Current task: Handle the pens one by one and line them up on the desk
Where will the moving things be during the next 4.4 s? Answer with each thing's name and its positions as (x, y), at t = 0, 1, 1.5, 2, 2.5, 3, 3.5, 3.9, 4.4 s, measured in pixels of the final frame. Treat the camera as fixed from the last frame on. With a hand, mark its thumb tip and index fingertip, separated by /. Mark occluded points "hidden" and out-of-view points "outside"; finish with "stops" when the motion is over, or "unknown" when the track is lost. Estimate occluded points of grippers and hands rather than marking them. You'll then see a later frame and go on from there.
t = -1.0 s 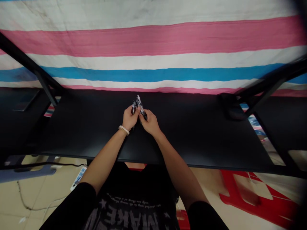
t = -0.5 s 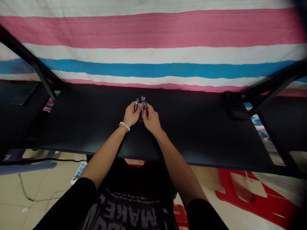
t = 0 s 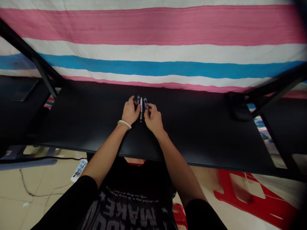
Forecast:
black and clear gel pen: (147, 107) (154, 109) (146, 107) (145, 106) (146, 105) (146, 105) (147, 106) (151, 106) (134, 103)
left hand: (139, 105)/(135, 96) (139, 125)/(137, 111) (142, 122)/(141, 108) (143, 120)/(143, 106) (143, 119)/(144, 108) (143, 119)/(144, 108) (143, 120)/(144, 108) (136, 106)/(136, 100) (134, 98)/(136, 96)
right hand: (146, 110)/(146, 104) (152, 109)/(152, 109) (144, 114)/(143, 108) (146, 111)/(144, 108) (146, 111)/(144, 108) (145, 111)/(143, 108) (147, 111)/(144, 109) (149, 112)/(147, 110) (141, 111)/(138, 111)

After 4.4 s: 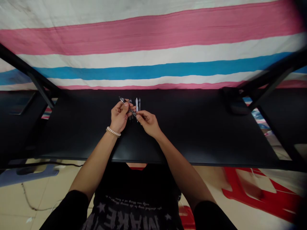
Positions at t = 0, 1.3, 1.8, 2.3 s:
left hand: (129, 103)/(131, 101) (127, 103)/(126, 103) (119, 101)/(119, 103) (130, 104)/(129, 104)
right hand: (137, 115)/(135, 115) (142, 112)/(142, 110) (142, 112)/(142, 110) (141, 114)/(140, 112)

